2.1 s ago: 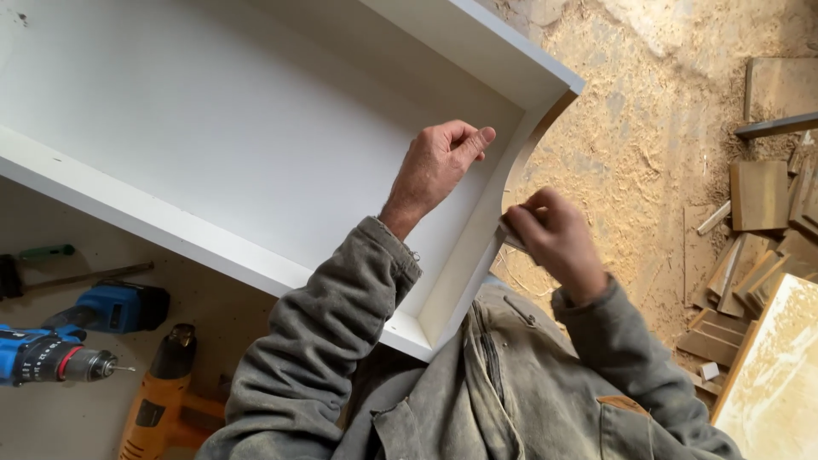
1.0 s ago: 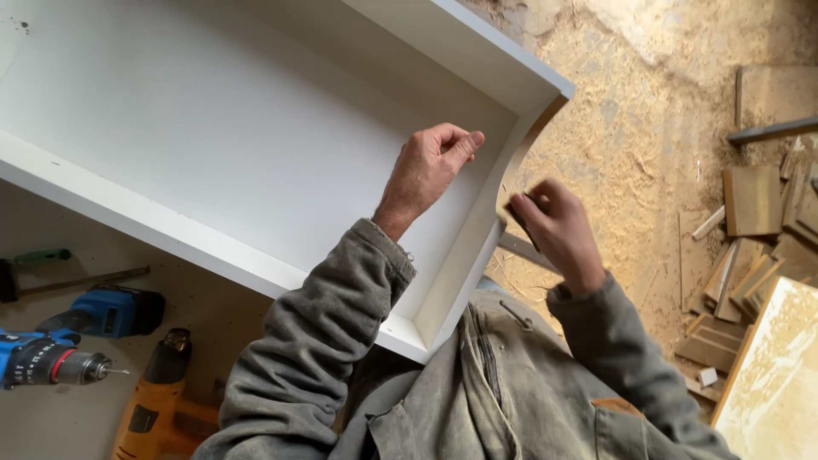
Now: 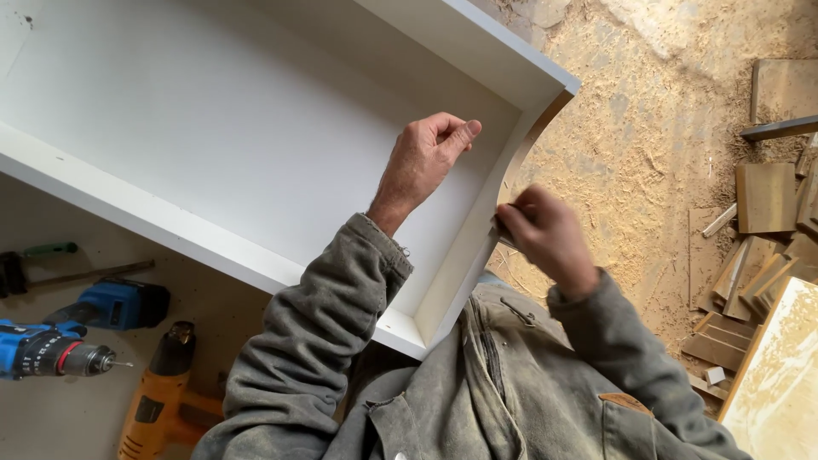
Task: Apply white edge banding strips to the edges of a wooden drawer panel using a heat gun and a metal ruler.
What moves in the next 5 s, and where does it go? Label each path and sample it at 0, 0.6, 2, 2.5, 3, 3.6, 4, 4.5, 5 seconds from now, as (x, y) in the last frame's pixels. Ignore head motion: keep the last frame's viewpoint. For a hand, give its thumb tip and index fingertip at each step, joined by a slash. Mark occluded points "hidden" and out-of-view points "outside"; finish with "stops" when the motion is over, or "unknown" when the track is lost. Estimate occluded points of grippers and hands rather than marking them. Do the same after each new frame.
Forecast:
small dark sandpaper piece: (504, 230) (593, 265) (576, 192) (574, 186) (578, 189) (560, 194) (551, 213) (605, 266) (696, 346)
left hand: (478, 125)/(469, 138) (506, 226)/(485, 159) (577, 210)/(548, 173) (570, 183)/(532, 127) (587, 139)/(570, 75) (546, 170)/(510, 160) (515, 248)/(499, 191) (521, 252)/(484, 209) (514, 246)/(493, 213)
right hand: (504, 198)/(513, 206) (593, 238)/(589, 249) (569, 169)/(568, 178) (569, 165)/(567, 174) (569, 164)/(566, 176) (551, 173)/(549, 182) (537, 194)/(538, 198) (604, 250)/(602, 254) (699, 332)/(692, 330)

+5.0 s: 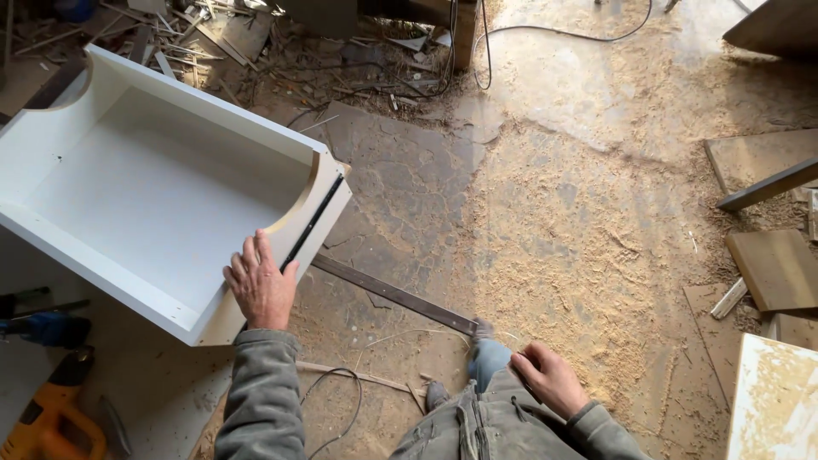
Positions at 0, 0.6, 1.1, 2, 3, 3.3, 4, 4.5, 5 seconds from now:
small dark sandpaper piece: (521, 374) (656, 308) (620, 263) (418, 90) (218, 23) (145, 20) (102, 53) (94, 59) (78, 39)
left hand: (298, 263)/(255, 230) (305, 264)/(263, 239) (311, 254)/(256, 248) (292, 102)/(280, 116) (90, 1)/(79, 5) (5, 27)/outside (25, 117)/(6, 119) (20, 125)/(0, 128) (8, 125)/outside
right hand: (515, 356)/(522, 359) (644, 294)/(644, 300) (607, 249)/(607, 255) (409, 81)/(411, 86) (205, 23)/(214, 30) (129, 22)/(137, 28) (95, 56)/(97, 54) (90, 61)/(90, 56) (78, 51)/(77, 45)

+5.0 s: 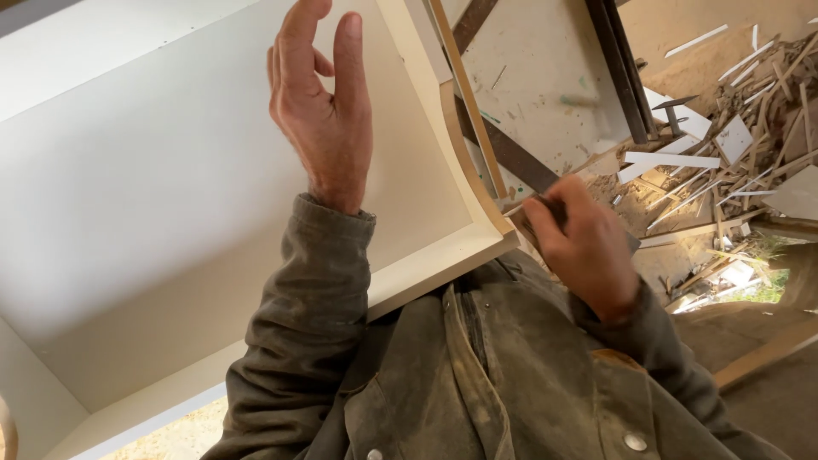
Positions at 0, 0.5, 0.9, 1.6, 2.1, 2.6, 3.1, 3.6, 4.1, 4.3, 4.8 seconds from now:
small dark sandpaper piece: (537, 217) (503, 211) (532, 204) (579, 191) (570, 220) (548, 178) (501, 143) (508, 153) (488, 125) (429, 90) (456, 68)
left hand: (351, 26)/outside (350, 21)/outside (348, 23)/outside (372, 32)/outside (496, 259)/(475, 254) (473, 298)/(473, 298) (477, 311)/(461, 315) (425, 66)/(402, 89) (408, 150)/(403, 154) (410, 207)/(400, 209) (410, 218)/(394, 225)
right hand: (517, 204)/(535, 207) (507, 202)/(526, 203) (521, 201)/(538, 206) (573, 179)/(585, 186) (575, 197)/(587, 205) (550, 168)/(551, 161) (507, 142)/(504, 134) (516, 143)/(512, 136) (493, 113)/(490, 105) (423, 73)/(440, 56) (432, 79)/(458, 60)

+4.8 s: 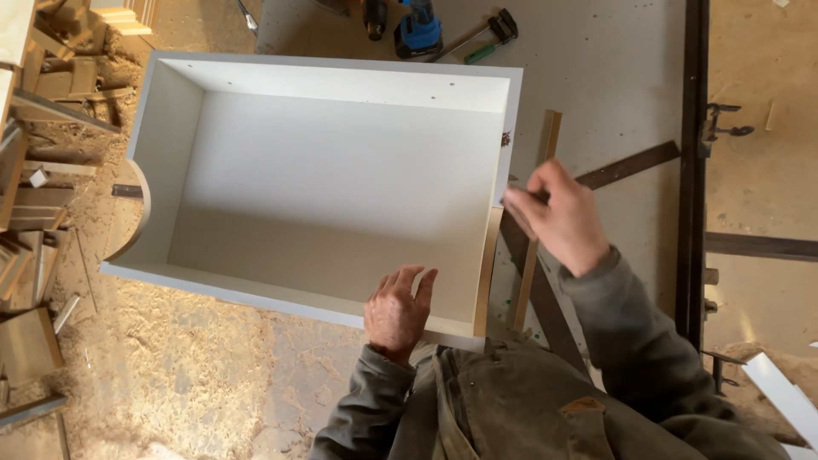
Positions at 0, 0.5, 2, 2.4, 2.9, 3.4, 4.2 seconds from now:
small dark sandpaper piece: (520, 199) (507, 194) (575, 276) hidden hidden hidden hidden
left hand: (431, 274)/(419, 273) (434, 274)/(421, 272) (519, 360)/(501, 299) (417, 349)/(398, 308) (279, 381)/(267, 360) (151, 368)/(146, 356) outside
right hand: (502, 197)/(526, 196) (495, 190)/(523, 191) (590, 267)/(613, 253) (424, 324)/(428, 278) (258, 313)/(258, 259) (50, 315)/(31, 267) outside

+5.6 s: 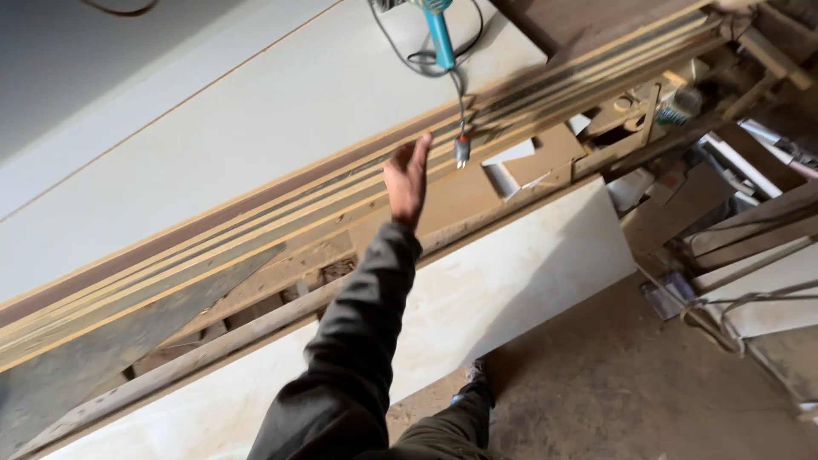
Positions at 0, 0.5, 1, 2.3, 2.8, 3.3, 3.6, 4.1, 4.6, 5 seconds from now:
teal edge banding machine with white tape roll: (428, 6) outside outside (345, 402) outside outside outside outside outside outside
left hand: (428, 135)/(429, 146) (472, 24)/(444, 33) (456, 83)/(447, 85) (490, 433)/(466, 424) outside outside outside outside outside outside

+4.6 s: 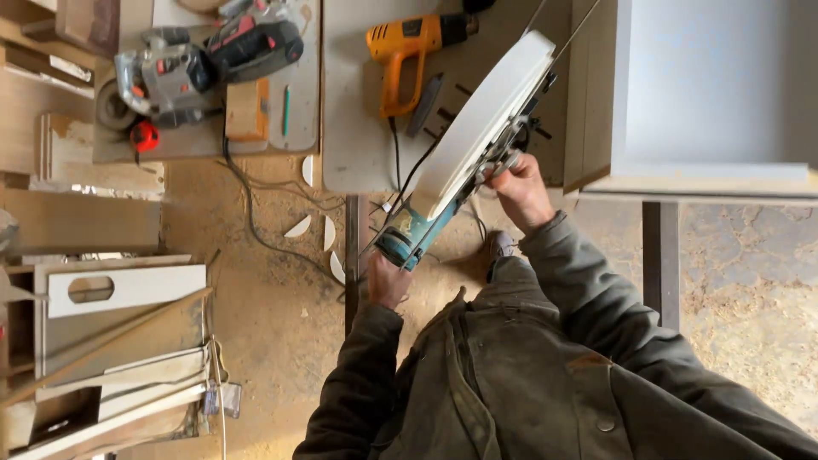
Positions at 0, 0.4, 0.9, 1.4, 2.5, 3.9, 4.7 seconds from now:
teal edge banding machine with white tape roll: (470, 160) (456, 112) (434, 122) (419, 99) (455, 82) stops
white edge banding strip: hidden hidden hidden hidden outside (622, 153) (656, 143)
left hand: (414, 249)/(407, 248) (390, 176)/(382, 164) (378, 160)/(375, 150) (370, 144)/(364, 127) outside (736, 174)/(802, 148) (780, 179)/(799, 161)
right hand: (503, 176)/(493, 173) (460, 127)/(458, 130) (422, 123)/(426, 113) (481, 68)/(445, 90) outside outside outside

